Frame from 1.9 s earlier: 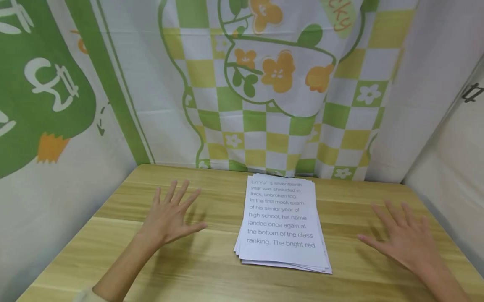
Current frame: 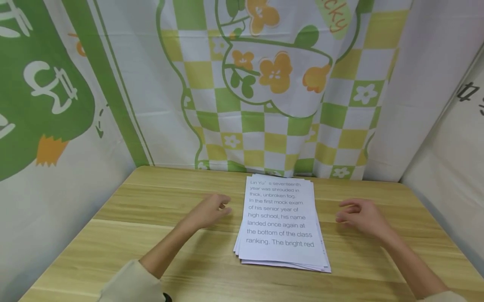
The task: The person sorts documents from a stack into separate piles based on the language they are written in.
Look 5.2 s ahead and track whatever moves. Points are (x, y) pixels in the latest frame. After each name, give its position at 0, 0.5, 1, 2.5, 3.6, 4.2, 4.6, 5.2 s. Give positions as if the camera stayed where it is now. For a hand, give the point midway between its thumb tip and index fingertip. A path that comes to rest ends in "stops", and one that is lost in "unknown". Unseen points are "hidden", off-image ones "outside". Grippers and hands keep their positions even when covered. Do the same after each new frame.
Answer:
white sheet with English text: (280, 218) (280, 218) (280, 218) (279, 218) (278, 216) (277, 217) (273, 215) (268, 213)
left hand: (219, 206) (232, 205) (232, 210) (238, 206) (238, 202) (235, 199) (235, 202) (232, 201)
right hand: (329, 209) (315, 209) (309, 210) (308, 209) (306, 211) (304, 210) (299, 209) (294, 204)

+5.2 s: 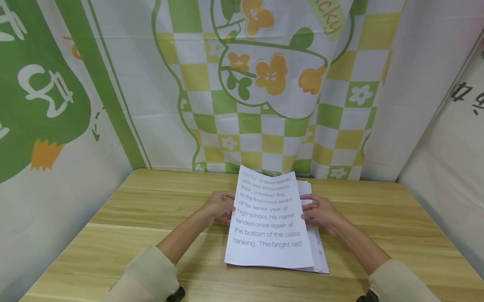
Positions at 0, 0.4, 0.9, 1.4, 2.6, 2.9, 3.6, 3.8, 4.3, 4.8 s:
white sheet with English text: (266, 215) (263, 213) (256, 212) (244, 207) (218, 207) (213, 206) (200, 209) (199, 211) stops
left hand: (230, 203) (227, 201) (219, 200) (207, 196) (182, 196) (176, 195) (166, 196) (164, 196) stops
right hand: (292, 206) (288, 201) (282, 200) (273, 195) (247, 198) (242, 198) (230, 202) stops

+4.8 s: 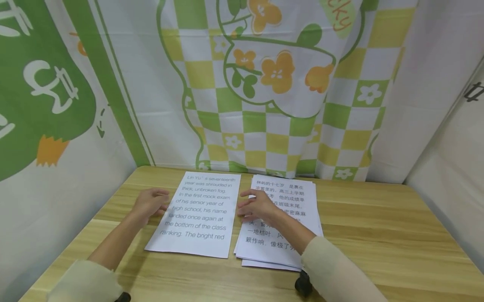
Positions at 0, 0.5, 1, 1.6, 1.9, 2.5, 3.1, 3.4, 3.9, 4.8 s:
left hand: (164, 194) (197, 196) (223, 201) (230, 201) (234, 203) (240, 204) stops
right hand: (233, 202) (249, 199) (287, 198) (309, 201) (314, 205) (314, 207) (314, 206) (313, 205) (309, 205) (308, 209)

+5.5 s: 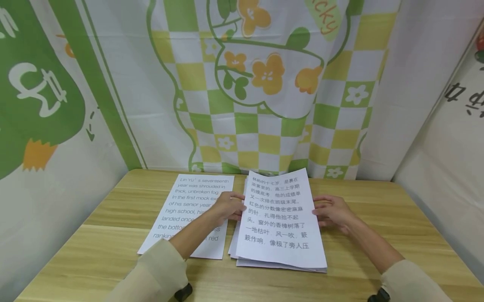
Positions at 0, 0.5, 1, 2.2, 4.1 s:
white sheet with Chinese text: (279, 215) (286, 214) (297, 213) (329, 220) (359, 226)
left hand: (239, 203) (243, 203) (253, 203) (284, 206) (312, 211)
right hand: (304, 205) (311, 204) (321, 205) (349, 209) unknown

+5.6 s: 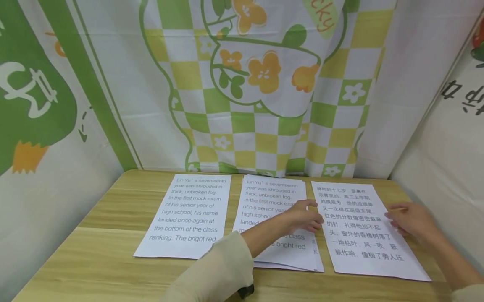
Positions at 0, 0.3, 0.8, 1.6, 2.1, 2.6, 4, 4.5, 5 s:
left hand: (312, 211) (299, 206) (273, 202) (243, 195) (235, 196) (234, 198) (234, 197) (235, 197) (234, 202)
right hand: (378, 209) (361, 205) (335, 206) (308, 202) (303, 202) (303, 202) (300, 200) (299, 204) (299, 206)

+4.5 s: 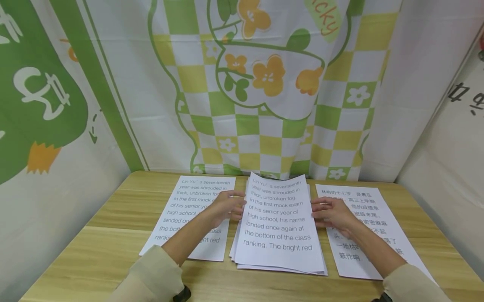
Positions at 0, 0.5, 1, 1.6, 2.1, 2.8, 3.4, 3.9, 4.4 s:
white sheet with English text: (278, 220) (277, 220) (276, 220) (272, 216) (253, 212) (235, 210) (216, 212) (207, 213) (200, 214)
left hand: (239, 198) (238, 203) (239, 204) (232, 198) (215, 195) (196, 194) (181, 196) (172, 197) (165, 198)
right hand: (303, 206) (303, 209) (303, 210) (298, 206) (279, 201) (263, 199) (245, 201) (235, 202) (231, 202)

